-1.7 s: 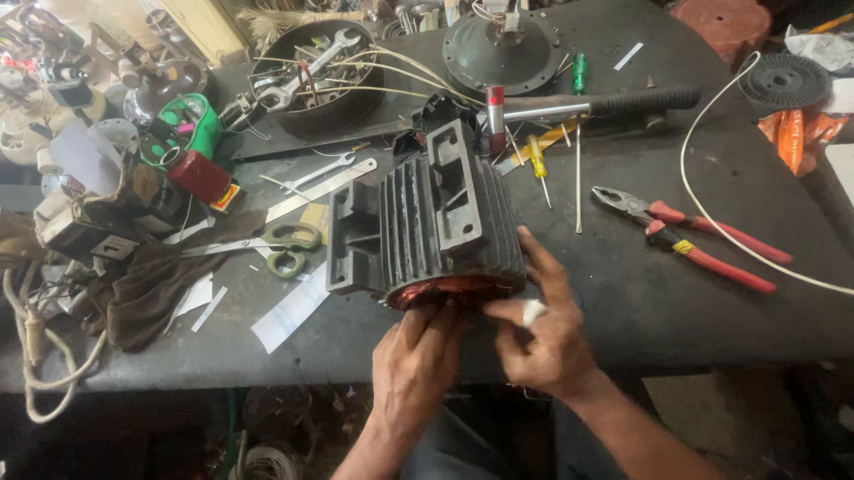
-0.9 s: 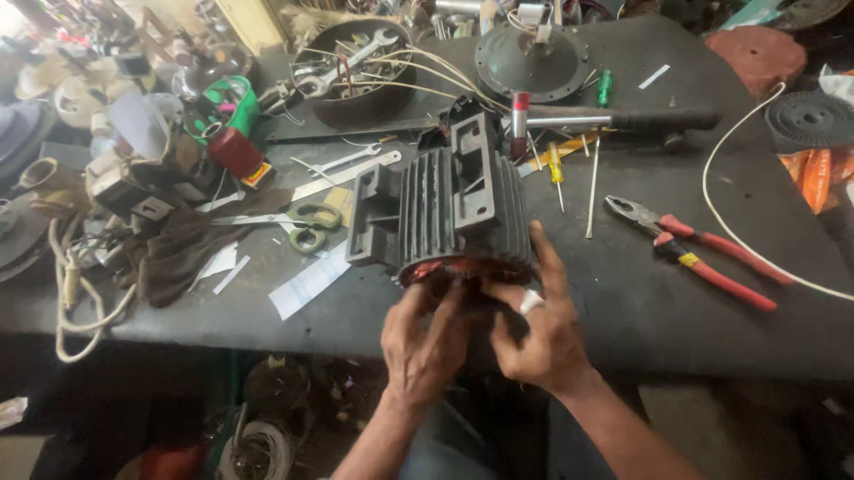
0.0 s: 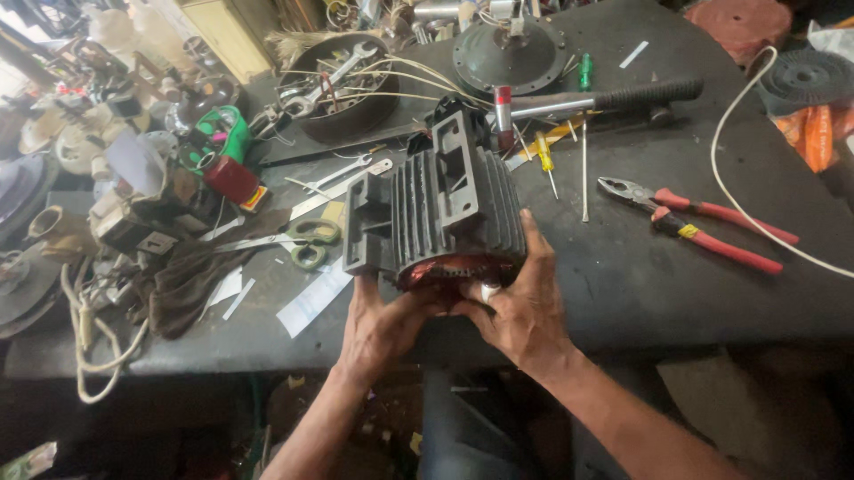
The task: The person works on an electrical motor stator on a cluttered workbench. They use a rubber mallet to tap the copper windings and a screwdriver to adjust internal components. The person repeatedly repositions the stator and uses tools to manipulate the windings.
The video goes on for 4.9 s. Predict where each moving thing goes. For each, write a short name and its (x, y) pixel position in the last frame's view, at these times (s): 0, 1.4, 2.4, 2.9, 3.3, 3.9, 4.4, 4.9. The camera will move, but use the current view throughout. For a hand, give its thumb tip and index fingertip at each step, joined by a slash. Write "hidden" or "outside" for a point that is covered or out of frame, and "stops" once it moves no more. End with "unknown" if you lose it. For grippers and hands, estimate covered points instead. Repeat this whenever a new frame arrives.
grey finned motor stator with copper windings: (443, 211) (443, 216) (430, 213) (432, 214) (438, 215) (436, 220) stops
red-headed mallet with steel shaft and black grip: (587, 104) (587, 104) (587, 104) (580, 99) (612, 109) (543, 358) (530, 353) (538, 355)
left hand: (438, 306)/(437, 284) (422, 319)/(366, 284) (450, 289)/(401, 272) (448, 297)/(384, 271) (454, 292)/(394, 261) (465, 297)/(398, 267) stops
right hand: (459, 308)/(468, 286) (475, 318)/(547, 237) (535, 234)/(535, 191) (565, 106)/(553, 100) (603, 101)/(593, 74) (536, 352)/(528, 311) (529, 344)/(524, 298) (534, 348)/(532, 304)

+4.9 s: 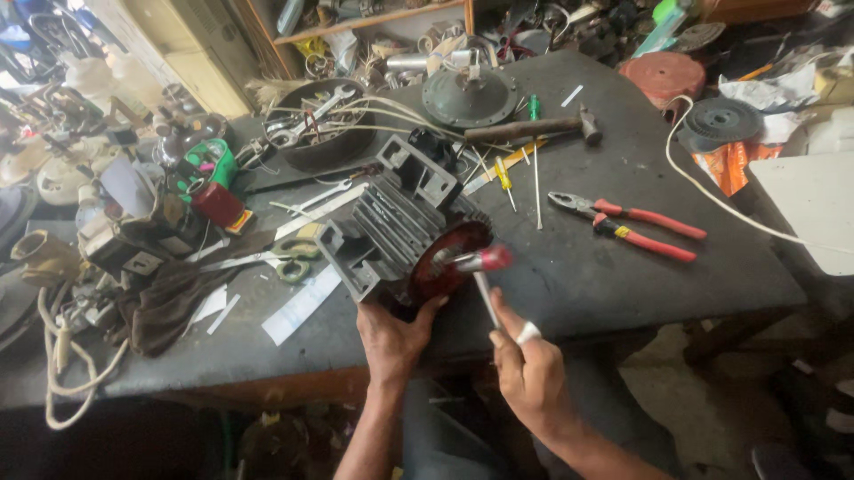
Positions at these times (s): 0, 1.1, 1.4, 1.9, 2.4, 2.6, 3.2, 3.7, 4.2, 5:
grey finned motor stator with copper windings: (407, 227) (401, 222) (401, 223) (402, 225) (392, 223) (383, 222) (412, 227) (432, 231) (489, 208) (387, 218)
red-headed mallet with steel shaft and black grip: (503, 336) (617, 239) (678, 253) stops
left hand: (441, 292)/(377, 268) (427, 290)/(368, 270) (427, 293)/(369, 270) (426, 296)/(368, 271) (413, 296)/(348, 278) (366, 284)/(318, 280) (442, 194)/(423, 155) (463, 153)/(434, 137) (566, 220)/(527, 225) (328, 199)/(326, 225)
right hand: (500, 331)/(496, 291) (544, 250)/(534, 222) (468, 264)/(448, 255) (475, 265)/(463, 258) (457, 227)/(458, 198) (535, 200)/(530, 178) (579, 275)/(578, 265) (596, 274)/(599, 266) (624, 280)/(625, 265) (469, 268)/(470, 253)

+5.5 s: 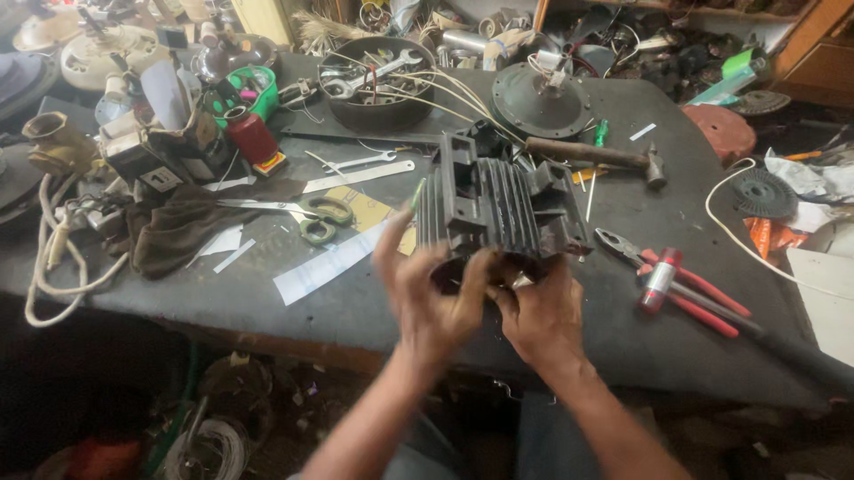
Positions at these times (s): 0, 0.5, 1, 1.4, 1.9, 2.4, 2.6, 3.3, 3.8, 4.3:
red-headed mallet with steel shaft and black grip: (741, 321) (741, 321) (741, 321) (741, 321) (741, 321) (760, 325) (757, 324) (749, 326) (588, 339) (573, 324)
left hand: (487, 253)/(443, 239) (485, 294)/(482, 262) (493, 289)/(485, 256) (496, 297)/(487, 261) (495, 297)/(490, 265) (515, 340)/(489, 277) (527, 338)/(489, 272) (511, 307)/(494, 266) (517, 313)/(505, 288) (514, 318)/(507, 277)
right hand: (491, 285)/(495, 262) (505, 288)/(505, 269) (515, 281)/(524, 274) (512, 281)/(520, 260) (515, 276)/(525, 269) (707, 326)/(721, 289) (718, 325)/(735, 302) (733, 312)/(706, 268) (571, 328)/(525, 283) (558, 319)/(508, 275)

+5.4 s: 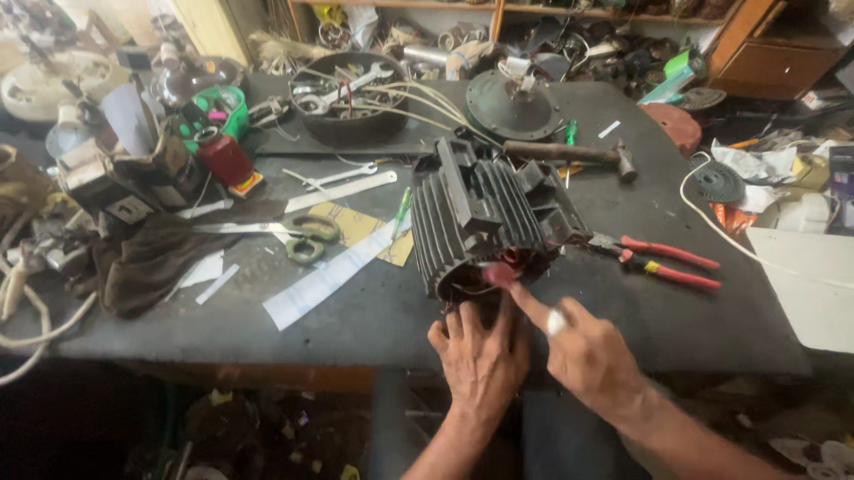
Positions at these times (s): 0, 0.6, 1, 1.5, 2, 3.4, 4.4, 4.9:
red-headed mallet with steel shaft and black grip: (578, 333) (571, 333) (565, 318) (588, 328) (692, 331) (693, 298) stops
left hand: (519, 323)/(506, 284) (520, 328)/(503, 285) (519, 326)/(501, 286) (521, 326)/(503, 287) (463, 333)/(447, 320) (462, 328)/(463, 303) (427, 332)/(436, 314) (459, 330)/(469, 317)
right hand: (560, 329)/(524, 291) (545, 318)/(516, 287) (549, 305)/(535, 296) (578, 325)/(524, 283) (667, 329)/(641, 293) (485, 334)/(478, 324) (485, 303)/(483, 290) (476, 294)/(482, 279)

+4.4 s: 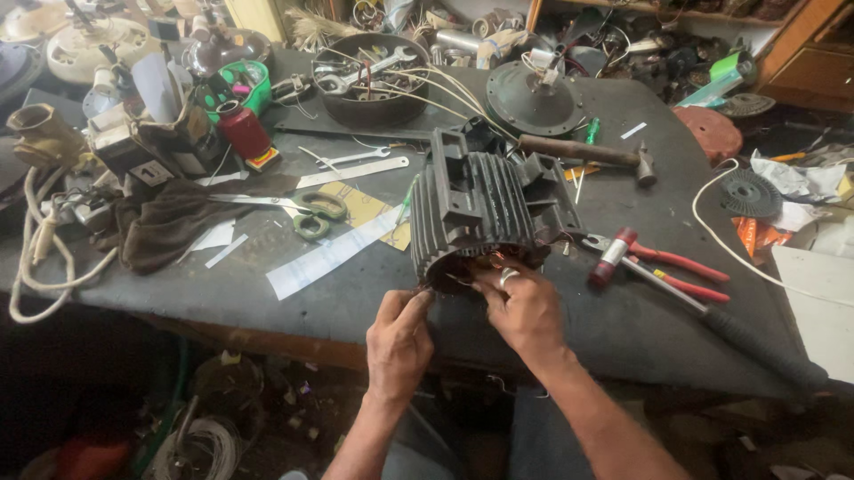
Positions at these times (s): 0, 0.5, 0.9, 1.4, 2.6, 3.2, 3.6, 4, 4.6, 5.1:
left hand: (418, 308)/(428, 292) (449, 309)/(460, 297) (453, 289)/(470, 267) (460, 280)/(473, 259) (464, 265)/(473, 247) (482, 291)/(484, 259) (486, 281)/(488, 267) (475, 284)/(468, 254) (469, 290)/(483, 265) (467, 289)/(477, 265)
right hand: (479, 286)/(478, 273) (473, 276)/(481, 262) (507, 301)/(505, 296) (476, 303)/(469, 290) (520, 275)/(519, 266) (517, 271)/(515, 262) (511, 284)/(513, 276) (500, 281)/(505, 258) (501, 280)/(515, 287) (493, 268)/(498, 251)

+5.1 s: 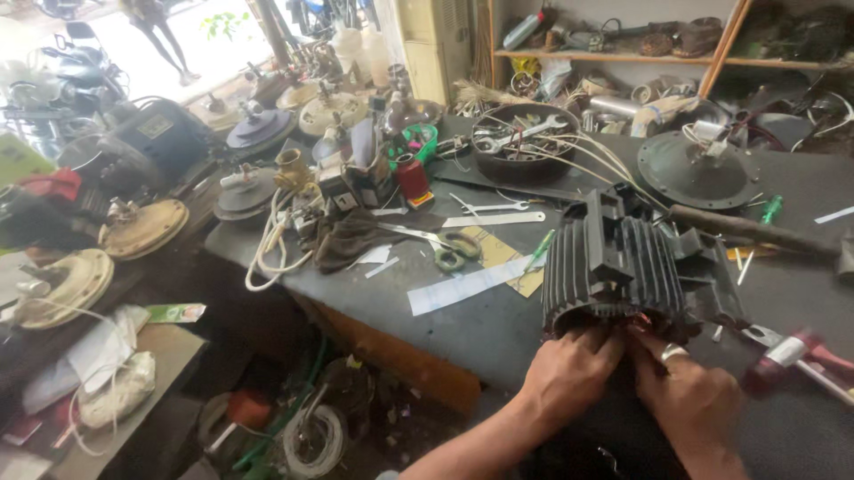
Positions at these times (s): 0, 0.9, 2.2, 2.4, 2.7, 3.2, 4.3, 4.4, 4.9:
grey finned motor stator with copper windings: (627, 269) (627, 276) (647, 288) (652, 296) (652, 296) (652, 291) (643, 292) (643, 292) (624, 305)
left hand: (602, 359)/(618, 337) (610, 362)/(615, 348) (602, 387)/(623, 368) (608, 417)/(616, 406) (617, 404)/(622, 392) (651, 385)/(657, 380) (602, 383)/(597, 362) (551, 372)/(545, 345) (577, 376)/(535, 342)
right hand: (636, 346)/(646, 330) (644, 349)/(646, 335) (722, 393)/(728, 376) (679, 388)/(694, 381) (676, 402)/(674, 390) (678, 372)/(677, 364) (646, 441)/(648, 401) (633, 434)/(625, 402) (633, 392)/(637, 374)

